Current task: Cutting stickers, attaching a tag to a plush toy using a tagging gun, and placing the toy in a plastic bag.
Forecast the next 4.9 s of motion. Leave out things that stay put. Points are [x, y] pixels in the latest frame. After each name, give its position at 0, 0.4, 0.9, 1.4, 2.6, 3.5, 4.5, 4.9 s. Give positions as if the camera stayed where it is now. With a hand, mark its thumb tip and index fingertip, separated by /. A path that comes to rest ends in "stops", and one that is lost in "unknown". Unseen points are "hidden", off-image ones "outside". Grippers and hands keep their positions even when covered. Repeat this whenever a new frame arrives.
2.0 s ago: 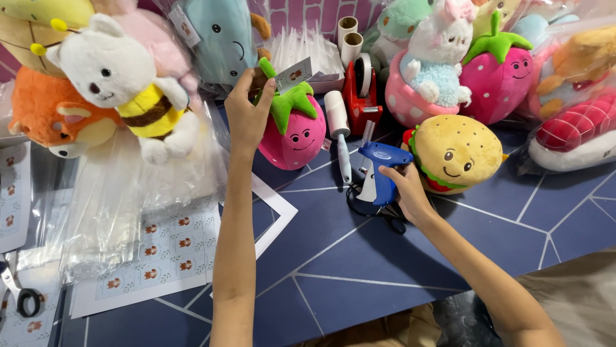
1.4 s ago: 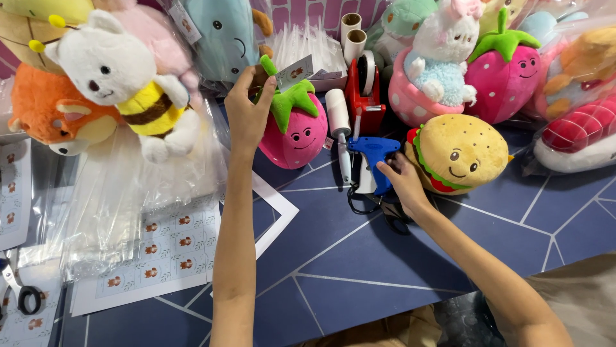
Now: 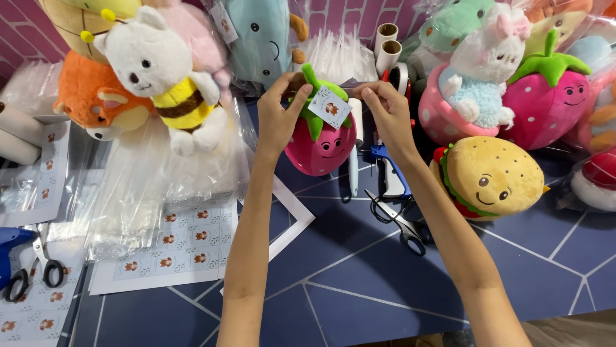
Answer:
small pink strawberry plush with tag: [321, 135] [320, 137] [321, 134] [322, 132] [278, 92] stops
left hand: [311, 83]/[311, 78] [310, 82]/[312, 78] [300, 83]/[303, 89] [313, 155]/[296, 109] [258, 99]/[249, 81] [297, 232]/[297, 206] [278, 247]/[277, 205] [285, 221]/[284, 195]
right hand: [362, 89]/[352, 89] [336, 100]/[329, 82] [353, 108]/[345, 87] [357, 125]/[349, 98] [304, 79]/[305, 60] [357, 170]/[355, 156] [364, 171]/[363, 147] [375, 199]/[376, 172]

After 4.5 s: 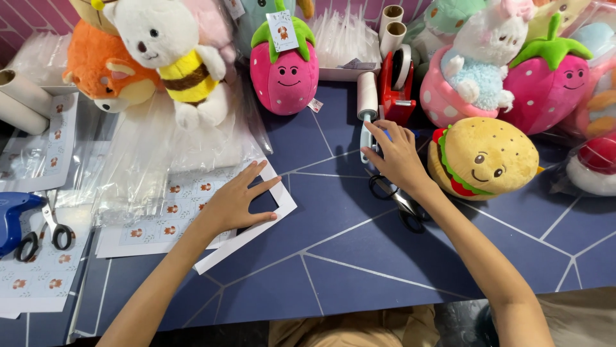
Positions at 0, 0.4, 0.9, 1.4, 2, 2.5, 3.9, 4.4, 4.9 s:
left hand: [279, 218]/[280, 180] [287, 195]/[287, 170] [283, 201]/[282, 171] [252, 176]/[254, 162] [221, 164]/[216, 136] [208, 147]/[207, 127] [211, 150]/[211, 128] [212, 147]/[212, 126] [212, 144]/[210, 124]
right hand: [365, 148]/[366, 125] [375, 177]/[377, 149] [380, 172]/[381, 143] [337, 172]/[328, 159] [257, 141]/[259, 138] [248, 136]/[242, 133] [224, 170]/[222, 173] [230, 160]/[227, 164] [227, 157]/[221, 154]

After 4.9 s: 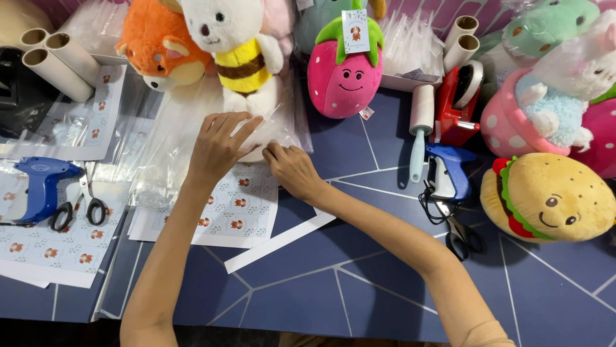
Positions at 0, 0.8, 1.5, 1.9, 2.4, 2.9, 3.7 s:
left hand: [259, 140]/[261, 119] [258, 141]/[260, 119] [251, 159]/[251, 120] [251, 153]/[252, 123] [254, 161]/[254, 120] [258, 159]/[259, 121] [242, 142]/[251, 117]
right hand: [270, 154]/[265, 151] [268, 159]/[264, 151] [273, 158]/[268, 149] [269, 156]/[271, 151] [276, 162]/[274, 163] [277, 160]/[275, 159] [279, 167]/[280, 170]

